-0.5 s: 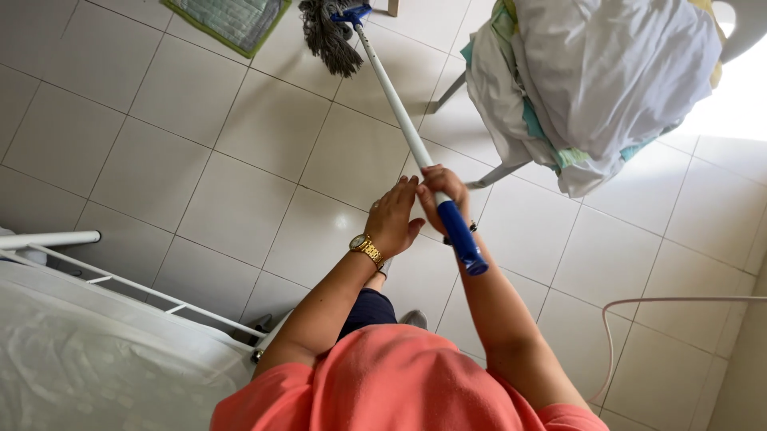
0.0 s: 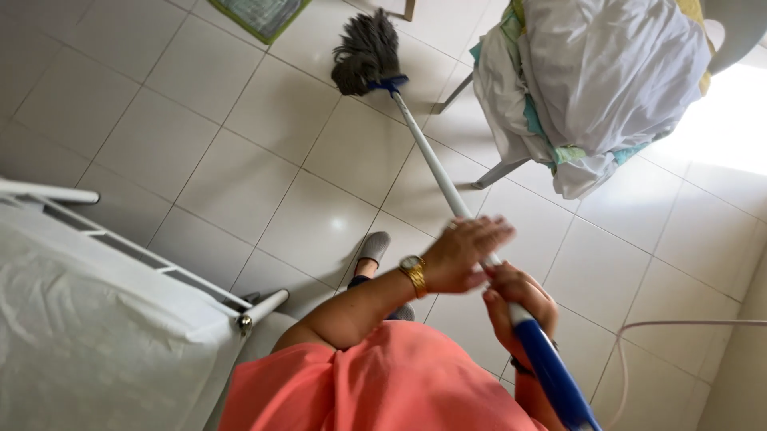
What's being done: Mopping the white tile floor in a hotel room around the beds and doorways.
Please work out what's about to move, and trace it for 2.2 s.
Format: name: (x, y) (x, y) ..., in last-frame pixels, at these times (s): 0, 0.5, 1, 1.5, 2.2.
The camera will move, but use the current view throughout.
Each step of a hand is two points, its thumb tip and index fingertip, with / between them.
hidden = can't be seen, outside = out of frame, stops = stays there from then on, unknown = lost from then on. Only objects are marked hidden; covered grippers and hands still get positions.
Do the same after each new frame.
string mop with white and blue handle: (446, 186) (356, 267) (327, 144) (357, 75) outside
left hand: (489, 269)/(509, 223) (376, 334)/(368, 328) (257, 258)/(264, 240) (347, 89)/(347, 78) outside
right hand: (483, 289)/(494, 300) (361, 373)/(350, 322) (301, 209)/(296, 201) (353, 95)/(359, 87) outside

